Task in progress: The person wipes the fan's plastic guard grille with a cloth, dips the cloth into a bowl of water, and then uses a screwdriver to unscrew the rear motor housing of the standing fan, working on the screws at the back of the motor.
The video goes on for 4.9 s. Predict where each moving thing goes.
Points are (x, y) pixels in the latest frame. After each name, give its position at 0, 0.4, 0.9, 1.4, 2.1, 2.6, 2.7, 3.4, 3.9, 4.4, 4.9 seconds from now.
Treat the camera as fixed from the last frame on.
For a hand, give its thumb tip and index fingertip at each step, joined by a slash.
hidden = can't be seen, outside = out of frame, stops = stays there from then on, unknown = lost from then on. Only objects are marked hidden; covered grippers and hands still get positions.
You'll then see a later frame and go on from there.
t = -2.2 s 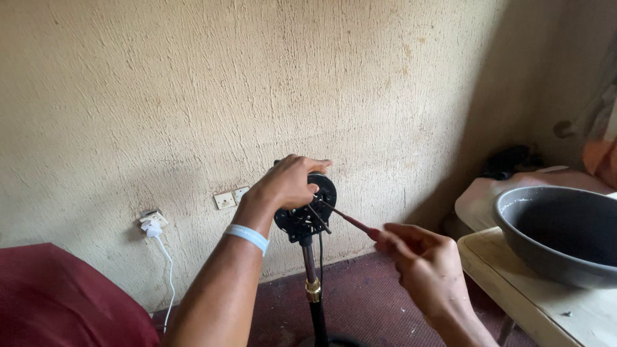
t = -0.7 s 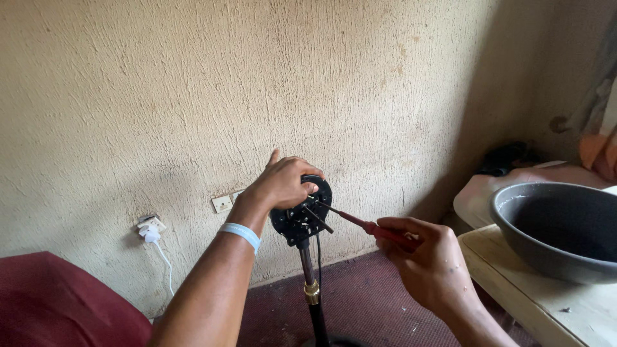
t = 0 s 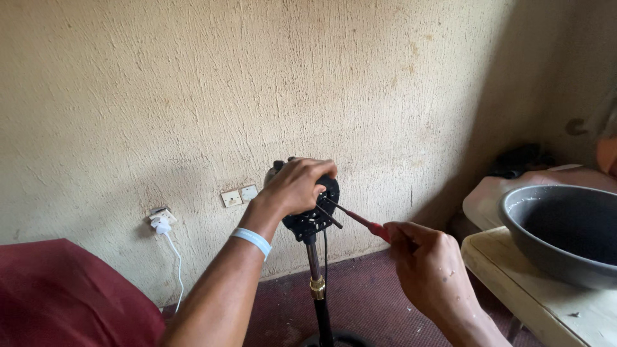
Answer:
left hand: (327, 189)/(334, 178) (320, 197)/(328, 198) (315, 193)/(328, 198) (317, 195)/(327, 199) (318, 197)/(328, 199) (318, 197)/(329, 200) (318, 197)/(329, 201) (315, 193)/(324, 203) (314, 199)/(325, 204) stops
right hand: (391, 237)/(388, 234) (382, 236)/(388, 245) (380, 236)/(386, 225) (390, 231)/(393, 248) (386, 230)/(389, 246) (385, 229)/(388, 237) (378, 233)/(389, 227) (381, 237)/(383, 231) (379, 236)/(385, 225) (384, 237)/(388, 245) (384, 238)/(389, 250)

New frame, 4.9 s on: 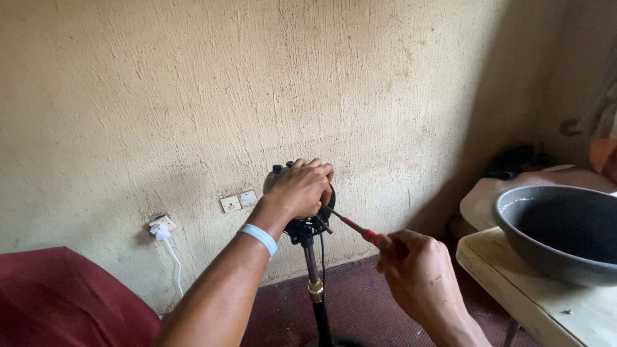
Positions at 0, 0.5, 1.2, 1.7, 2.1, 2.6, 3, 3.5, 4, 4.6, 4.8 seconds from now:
right hand: (377, 240)/(383, 251) (375, 233)/(385, 227) (371, 239)/(384, 230) (385, 236)/(385, 247) (379, 236)/(384, 241) (377, 237)/(383, 239) (380, 236)/(386, 241) (374, 233)/(380, 225) (385, 230)/(386, 229) (374, 236)/(382, 225) (380, 231)/(384, 239)

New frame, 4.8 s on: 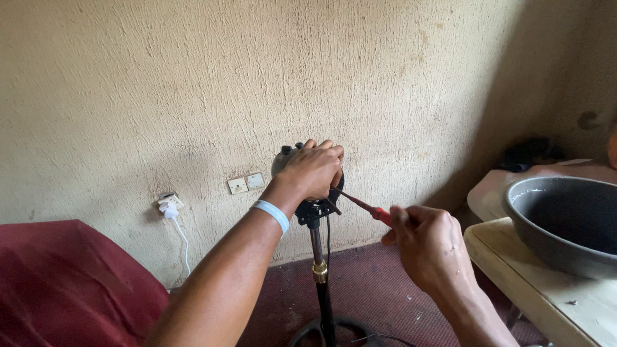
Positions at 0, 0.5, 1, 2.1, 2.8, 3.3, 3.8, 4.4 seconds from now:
red-handled screwdriver: (377, 213) (378, 208) (378, 212) (385, 210) (512, 207) outside outside outside
small metal screw: hidden hidden hidden hidden hidden hidden (584, 314) (569, 304)
left hand: (319, 185)/(327, 192) (319, 184)/(328, 190) (322, 184)/(328, 192) (322, 180)/(328, 190) (406, 179)/(409, 180) (563, 277)/(567, 275) (584, 314)/(584, 311) (553, 275)/(555, 266)
right hand: (388, 215)/(391, 223) (381, 210)/(396, 208) (390, 211)/(393, 218) (402, 225)/(398, 210) (533, 224)/(539, 205) outside outside outside

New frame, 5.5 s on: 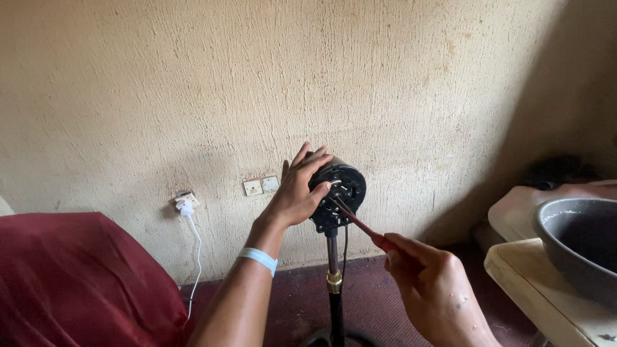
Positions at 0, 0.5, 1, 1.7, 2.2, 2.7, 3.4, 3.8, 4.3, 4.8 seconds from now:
red-handled screwdriver: (376, 238) (371, 243) (372, 246) (371, 254) (372, 254) (373, 252) (367, 246) (379, 248) (372, 250) (370, 243)
right hand: (385, 252)/(382, 238) (382, 258)/(382, 244) (381, 267)/(378, 241) (380, 275)/(377, 250) (380, 277)/(379, 250) (385, 260)/(381, 252) (373, 264)/(368, 246) (394, 251)/(385, 266) (379, 265)/(380, 254) (384, 260)/(374, 244)

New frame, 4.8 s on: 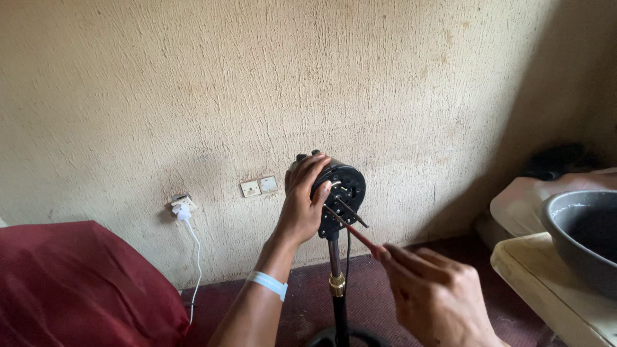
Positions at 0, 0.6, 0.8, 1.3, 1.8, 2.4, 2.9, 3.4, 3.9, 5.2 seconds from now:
right hand: (390, 267)/(379, 250) (382, 266)/(382, 251) (382, 264)/(378, 253) (403, 247)/(390, 266) (398, 254)/(390, 275) (390, 261)/(378, 250) (384, 257)/(385, 252) (390, 265)/(382, 247) (411, 262)/(396, 260) (391, 270)/(386, 247)

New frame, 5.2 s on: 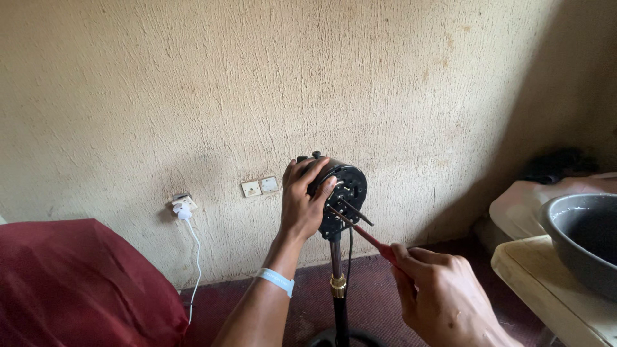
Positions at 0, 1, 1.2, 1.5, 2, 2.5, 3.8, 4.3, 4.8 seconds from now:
red-handled screwdriver: (382, 248) (385, 246) (389, 247) (388, 249) (394, 236) (388, 248) stops
right hand: (394, 271)/(389, 248) (394, 255)/(405, 258) (400, 251)/(406, 263) (398, 257)/(407, 261) (400, 245)/(415, 221) (410, 256)/(407, 264) (413, 247)/(411, 256) (411, 249)/(408, 265) (413, 257)/(409, 268)

